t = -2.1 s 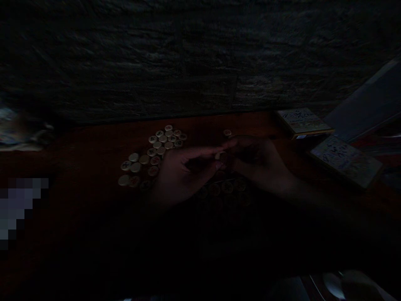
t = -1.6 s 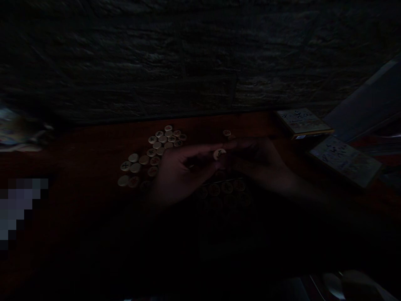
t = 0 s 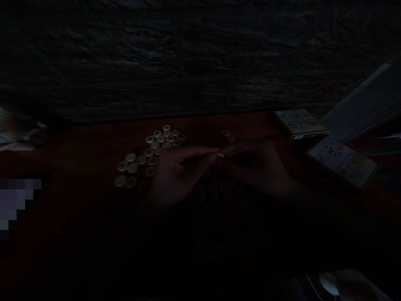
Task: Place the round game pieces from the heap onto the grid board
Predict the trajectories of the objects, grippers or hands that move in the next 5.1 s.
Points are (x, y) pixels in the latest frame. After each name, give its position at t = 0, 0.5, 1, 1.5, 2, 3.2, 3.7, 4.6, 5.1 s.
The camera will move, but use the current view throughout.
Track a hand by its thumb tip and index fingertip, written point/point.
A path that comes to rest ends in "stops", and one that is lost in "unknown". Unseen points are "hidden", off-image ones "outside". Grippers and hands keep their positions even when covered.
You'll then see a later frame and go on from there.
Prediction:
left hand: (218, 156)/(222, 150) (223, 163)/(225, 151) (220, 159)/(224, 155) (222, 167)/(227, 151) (217, 155)/(221, 148) (226, 167)/(226, 156) (217, 153)/(219, 150) (219, 157)/(221, 150) (224, 164)/(225, 150)
right hand: (213, 168)/(214, 162) (214, 158)/(217, 164) (214, 161)/(219, 166) (212, 166)/(218, 163) (213, 171)/(212, 157) (212, 161)/(220, 163) (212, 166)/(216, 151) (214, 162)/(216, 157) (214, 158)/(220, 161)

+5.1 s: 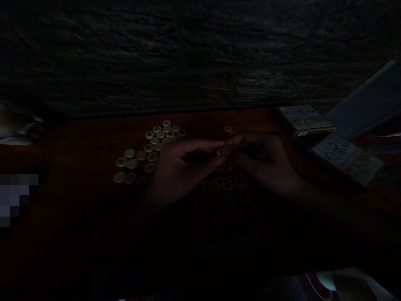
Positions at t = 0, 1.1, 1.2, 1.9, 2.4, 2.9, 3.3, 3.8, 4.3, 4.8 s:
left hand: (226, 160)/(228, 145) (219, 149)/(219, 148) (220, 148)/(218, 148) (227, 156)/(222, 150) (220, 152)/(215, 149) (218, 149)/(214, 143) (219, 154)/(213, 143) (222, 153)/(215, 142) (223, 155)/(219, 145) (221, 159)/(220, 148)
right hand: (217, 154)/(222, 157) (219, 165)/(219, 151) (220, 164)/(218, 151) (218, 170)/(215, 150) (222, 168)/(217, 147) (218, 169)/(221, 151) (220, 163)/(215, 146) (220, 156)/(217, 137) (220, 155)/(219, 150) (218, 154)/(218, 152)

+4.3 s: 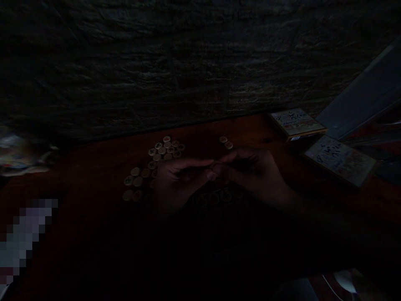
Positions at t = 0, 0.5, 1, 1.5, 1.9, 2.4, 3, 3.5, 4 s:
left hand: (217, 171)/(213, 162) (217, 174)/(214, 164) (214, 169)/(211, 163) (217, 170)/(214, 166) (215, 166)/(215, 163) (219, 174)/(214, 162) (205, 160)/(204, 154) (199, 153)/(202, 156) (214, 168)/(212, 167)
right hand: (214, 173)/(214, 167) (213, 171)/(213, 168) (216, 170)/(207, 165) (216, 179)/(205, 165) (217, 179)/(204, 162) (219, 183)/(207, 165) (218, 181)/(211, 166) (216, 177)/(207, 160) (217, 179)/(206, 168)

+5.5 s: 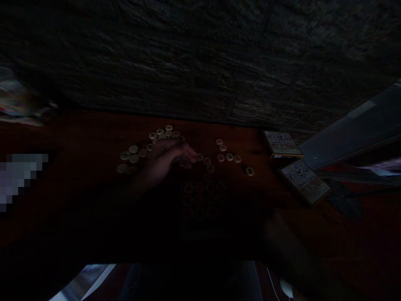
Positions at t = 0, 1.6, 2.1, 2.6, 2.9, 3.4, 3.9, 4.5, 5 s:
round wooden game piece with red character: (222, 148) (225, 148) (236, 143) (235, 144) (235, 144) (235, 144) (217, 158) (202, 160) (203, 139)
clear plastic tray of game pieces: (204, 209) (204, 209) (204, 209) (204, 209) (207, 208) (208, 202) (207, 193) stops
right hand: (242, 219)/(220, 211) (224, 149)/(223, 149) (234, 143)/(237, 143) (232, 146)/(235, 145) (233, 146)/(236, 145) (233, 145)/(232, 143) (215, 159)/(215, 150) (202, 158)/(204, 155) (202, 130)/(202, 137)

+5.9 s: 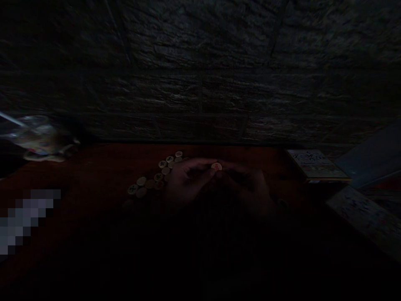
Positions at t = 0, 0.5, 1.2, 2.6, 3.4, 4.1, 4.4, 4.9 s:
left hand: (219, 171)/(219, 164) (217, 172)/(219, 173) (220, 173)/(224, 166) (221, 171)/(220, 169) (220, 172)/(219, 169) (219, 172)/(212, 165) stops
right hand: (216, 175)/(213, 165) (217, 173)/(216, 171) (218, 173)/(218, 168) (216, 180)/(215, 167) (215, 181)/(214, 165) (212, 182)/(213, 170) stops

